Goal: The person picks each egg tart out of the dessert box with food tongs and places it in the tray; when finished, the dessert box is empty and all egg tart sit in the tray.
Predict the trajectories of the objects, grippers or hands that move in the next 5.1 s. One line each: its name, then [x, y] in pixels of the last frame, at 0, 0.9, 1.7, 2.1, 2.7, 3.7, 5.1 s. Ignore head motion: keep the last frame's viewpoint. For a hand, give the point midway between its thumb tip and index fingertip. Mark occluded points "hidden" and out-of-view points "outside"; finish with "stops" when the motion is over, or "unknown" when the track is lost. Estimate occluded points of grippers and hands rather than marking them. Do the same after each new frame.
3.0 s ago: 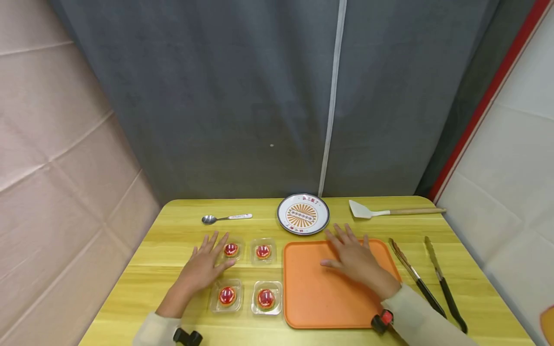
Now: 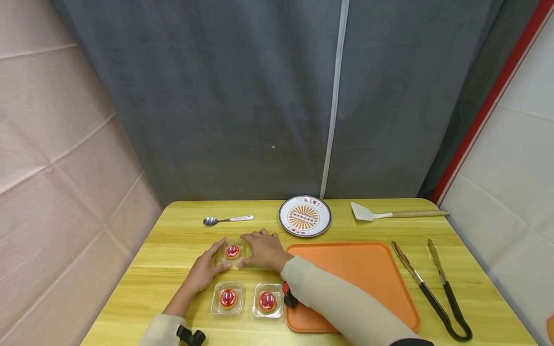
clear plastic dome lid: [232, 252] [232, 250] [232, 248] [229, 239] [230, 237] [243, 226] [248, 229]
left hand: [226, 252] [227, 251] [227, 246] [224, 236] [228, 230] [237, 223] [238, 227]
right hand: [237, 252] [236, 251] [235, 248] [230, 235] [235, 228] [246, 225] [254, 226]

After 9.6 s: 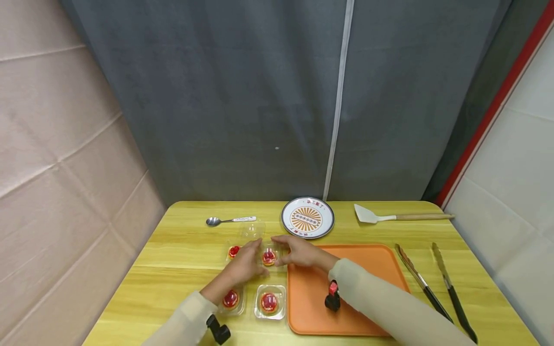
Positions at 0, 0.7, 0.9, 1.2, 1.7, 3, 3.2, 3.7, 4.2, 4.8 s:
clear plastic dome lid: [269, 254] [259, 242] [249, 244] [233, 248] [213, 250] stops
left hand: [264, 257] [251, 241] [244, 244] [225, 245] [206, 250] [199, 251] [199, 250] [200, 252] [199, 254] [194, 262]
right hand: [272, 252] [260, 237] [254, 243] [239, 241] [219, 248] [214, 251] [213, 251] [215, 254] [216, 253] [220, 255]

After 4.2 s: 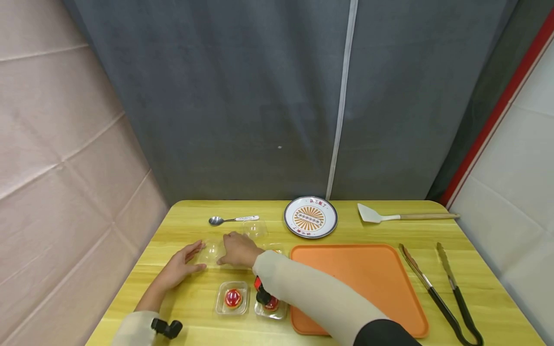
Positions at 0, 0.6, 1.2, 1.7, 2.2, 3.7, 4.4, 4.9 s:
left hand: [202, 254] [196, 262] [223, 288] [232, 301] [233, 303] stops
right hand: [218, 252] [223, 255] [233, 290] [236, 305] stops

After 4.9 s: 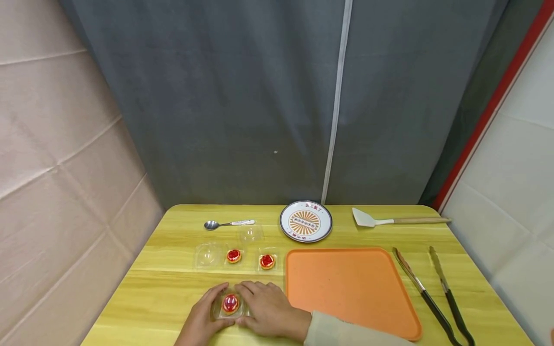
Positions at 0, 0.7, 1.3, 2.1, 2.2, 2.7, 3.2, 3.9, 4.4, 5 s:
clear plastic dome lid: [230, 303] [232, 302] [232, 300] [227, 290] [229, 292] [223, 285] [211, 291] [195, 301] stops
left hand: [231, 306] [234, 308] [234, 307] [220, 281] [221, 280] [219, 287] [205, 291] [192, 300] [192, 302] [209, 289]
right hand: [233, 308] [232, 309] [232, 305] [225, 286] [230, 285] [225, 286] [209, 288] [198, 302] [199, 304] [222, 301]

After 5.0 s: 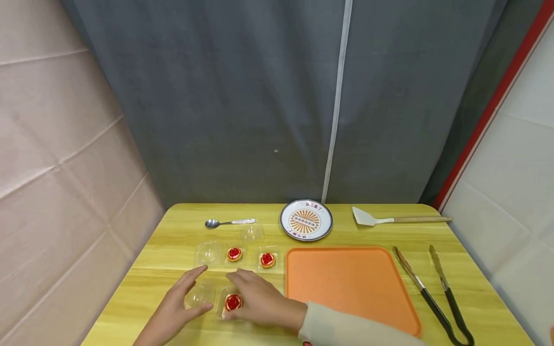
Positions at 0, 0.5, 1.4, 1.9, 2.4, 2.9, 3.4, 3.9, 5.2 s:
clear plastic dome lid: [264, 305] [264, 305] [266, 305] [268, 305] [268, 307] [268, 307] [269, 307] [269, 306] [268, 294]
left hand: [210, 288] [258, 290] [269, 302] [268, 308] [265, 308] [265, 308] [265, 307] [266, 308] [270, 290]
right hand: [223, 299] [261, 305] [268, 307] [268, 307] [269, 309] [271, 308] [272, 308] [271, 307] [274, 281]

